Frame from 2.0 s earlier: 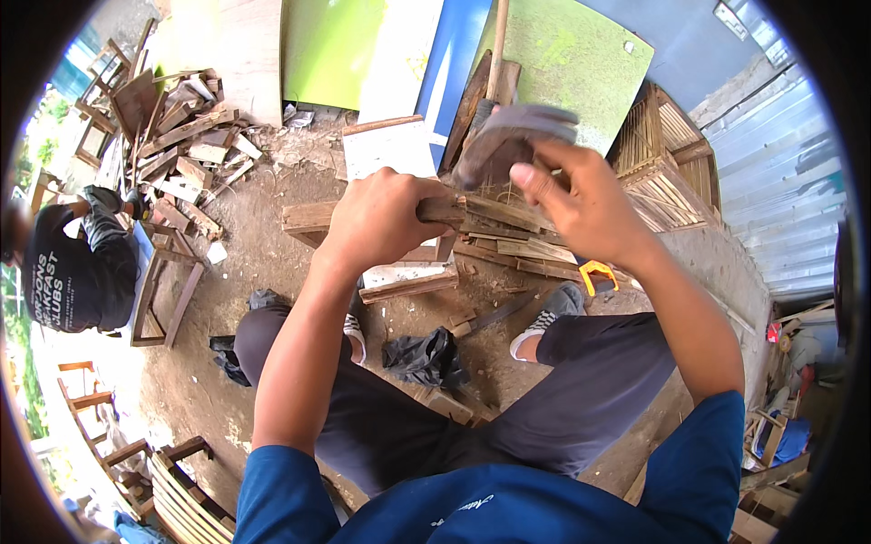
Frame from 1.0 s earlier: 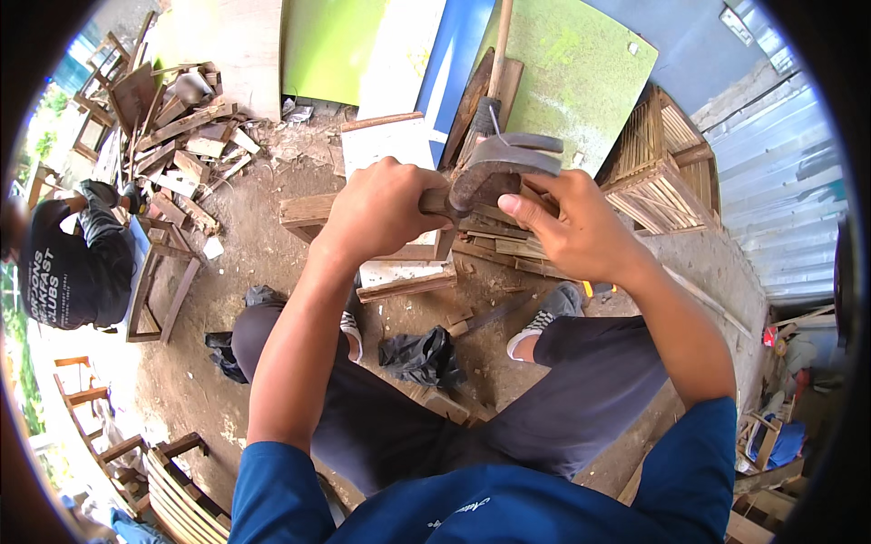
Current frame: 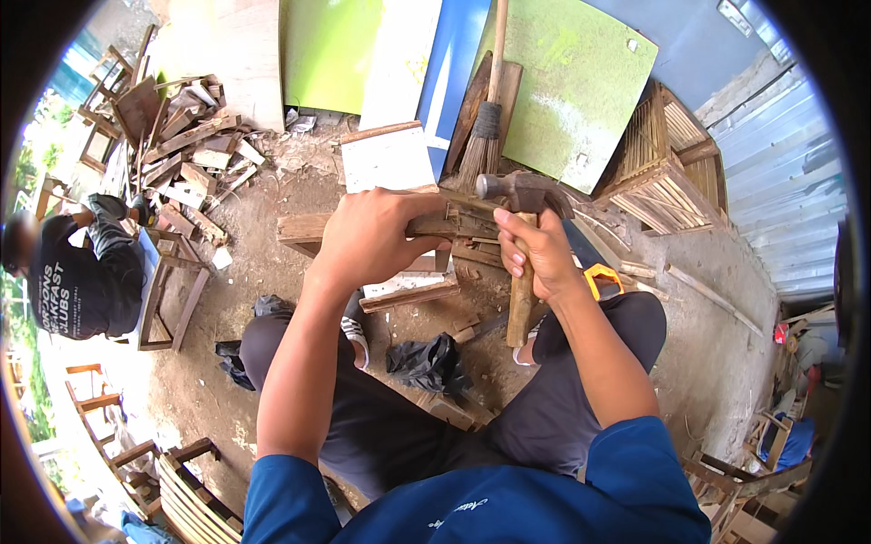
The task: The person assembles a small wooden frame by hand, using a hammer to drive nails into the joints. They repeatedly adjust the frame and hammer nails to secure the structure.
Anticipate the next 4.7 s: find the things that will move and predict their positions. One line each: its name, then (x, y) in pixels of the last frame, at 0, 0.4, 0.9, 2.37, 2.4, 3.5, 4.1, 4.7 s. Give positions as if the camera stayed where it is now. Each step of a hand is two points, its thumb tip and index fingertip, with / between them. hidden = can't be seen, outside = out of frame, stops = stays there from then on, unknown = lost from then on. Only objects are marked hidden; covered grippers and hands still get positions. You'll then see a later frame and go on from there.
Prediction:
claw hammer with wooden handle: (525, 231) (483, 264) (530, 276) (505, 261) (507, 259) (585, 229) (523, 328) (557, 287)
small wooden frame: (370, 234) (373, 232) (369, 245) (369, 252) (369, 252) (391, 229) (370, 248) (357, 240)
left hand: (442, 242)/(432, 211) (433, 249)/(434, 213) (439, 279)/(432, 233) (442, 294)/(427, 256) (442, 295)/(428, 256) (457, 266)/(430, 211) (443, 264)/(433, 234) (441, 261)/(416, 246)
right hand: (497, 215)/(506, 222) (461, 238)/(463, 251) (538, 233)/(516, 262) (510, 200)/(485, 255) (514, 197)/(487, 252) (577, 228)/(586, 174) (516, 317)/(507, 299) (556, 298)/(535, 262)

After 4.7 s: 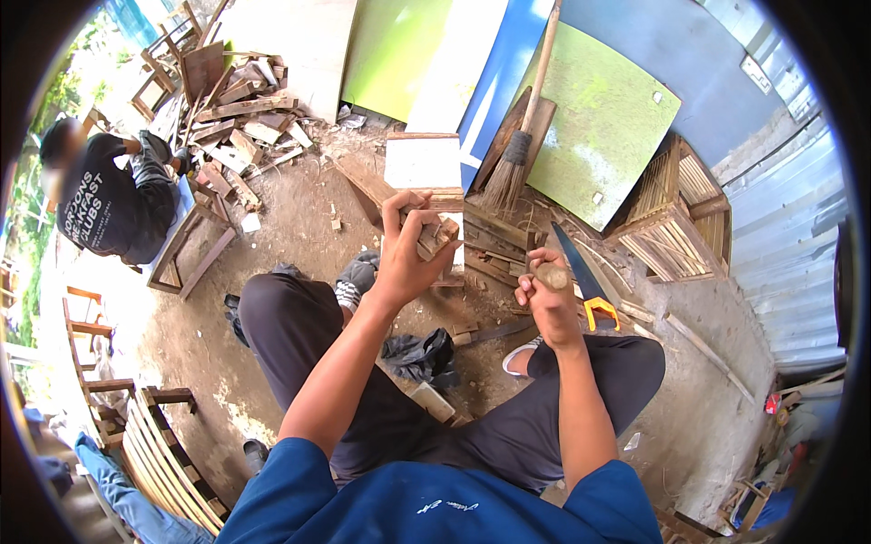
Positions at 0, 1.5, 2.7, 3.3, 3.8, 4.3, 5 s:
claw hammer with wooden handle: (551, 279) (504, 139) (486, 188) (543, 252) (524, 317) (533, 302) (510, 262)
small wooden frame: (389, 207) (375, 205) (380, 193) (370, 210) (393, 193) (414, 167) (449, 188)
left hand: (455, 242)/(437, 221) (396, 192)/(375, 169) (425, 198)/(433, 215) (388, 200)/(355, 195) (396, 176)/(409, 174) (418, 160)/(436, 163) (457, 182)/(472, 207)
right hand: (548, 284)/(535, 257) outside/(524, 67) (438, 196)/(442, 182) (512, 213)/(512, 210) (516, 270)/(516, 271) (526, 251)/(522, 253) (548, 183)/(545, 233)

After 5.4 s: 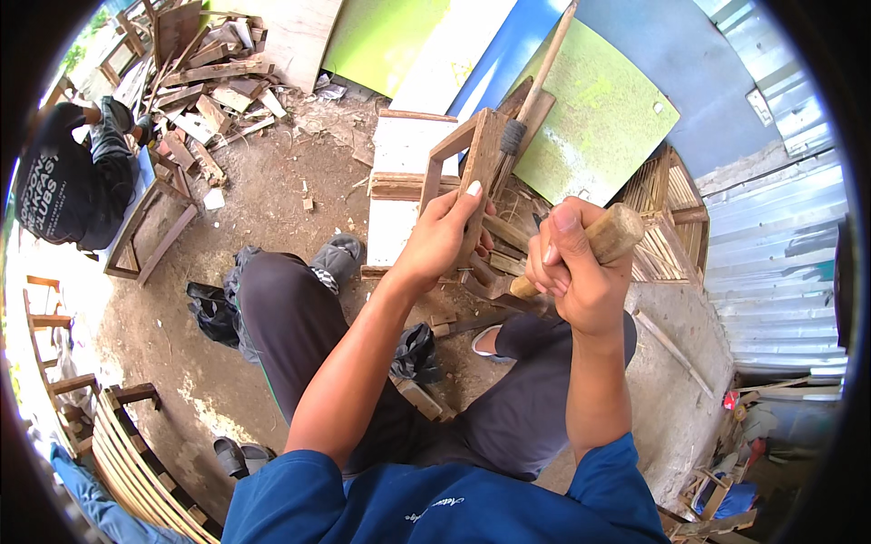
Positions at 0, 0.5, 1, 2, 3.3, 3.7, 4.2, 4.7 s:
claw hammer with wooden handle: (531, 283) (550, 266) (481, 229) (473, 255) (498, 367) (535, 317) (530, 289) (520, 332)
left hand: (477, 184)/(490, 215) (470, 179)/(492, 204) (483, 187)/(507, 200) (463, 186)/(494, 209) (459, 165)/(492, 207) (463, 168)/(496, 211) (463, 169)/(497, 204) (472, 170)/(502, 208)
right hand: (561, 205)/(561, 260) (475, 260)/(504, 288) (486, 118)/(463, 234) (451, 69)/(445, 194) (592, 402)/(533, 370) (657, 212)/(590, 256) (695, 199)/(594, 234) (632, 431)/(565, 378)

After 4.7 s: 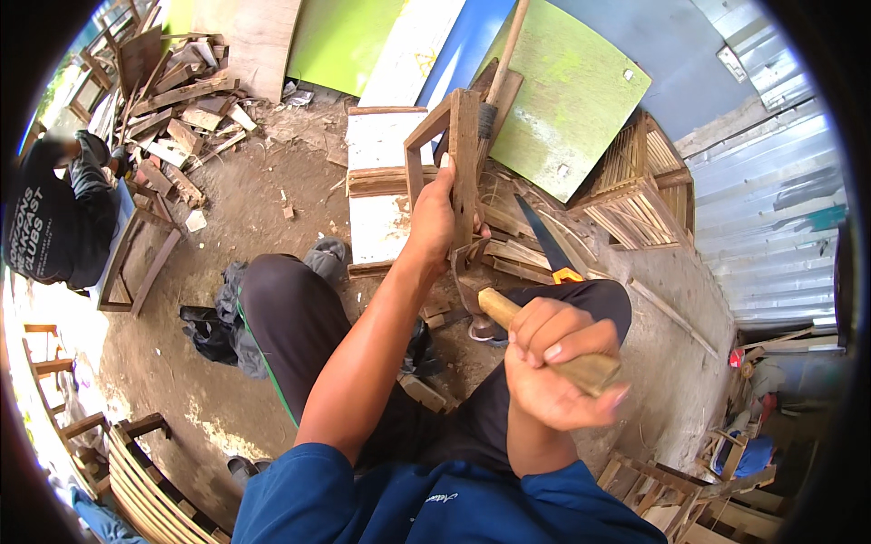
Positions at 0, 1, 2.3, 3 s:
claw hammer with wooden handle: (506, 313) (496, 347) (514, 309) (521, 300)
small wooden frame: (452, 163) (456, 182) (434, 162) (427, 170)
left hand: (443, 157)/(478, 191) (443, 165)/(478, 213) (424, 150)/(462, 186) (413, 152)/(446, 167)
right hand: (634, 403)/(558, 355) (595, 468)/(538, 421) (662, 289)/(562, 319) (542, 243)/(542, 257)

